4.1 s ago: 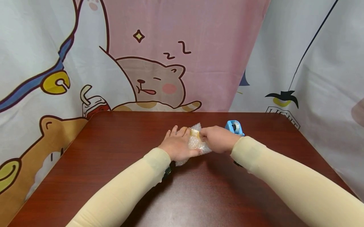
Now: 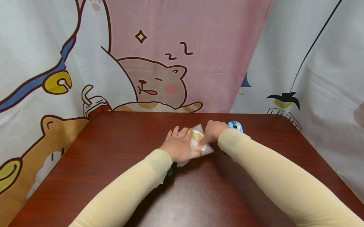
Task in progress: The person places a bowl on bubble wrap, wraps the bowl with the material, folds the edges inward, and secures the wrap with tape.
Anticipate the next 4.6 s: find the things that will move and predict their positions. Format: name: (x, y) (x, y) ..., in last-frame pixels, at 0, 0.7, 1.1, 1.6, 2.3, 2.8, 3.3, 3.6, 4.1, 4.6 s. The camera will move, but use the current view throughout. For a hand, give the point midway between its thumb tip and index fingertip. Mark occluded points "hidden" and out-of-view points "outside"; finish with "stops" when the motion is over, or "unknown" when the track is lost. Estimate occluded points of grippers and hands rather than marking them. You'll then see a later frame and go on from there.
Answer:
right hand: (208, 139) (208, 133) (208, 134) (208, 134) (209, 134) (209, 135) (208, 135) (208, 133) (211, 130) unknown

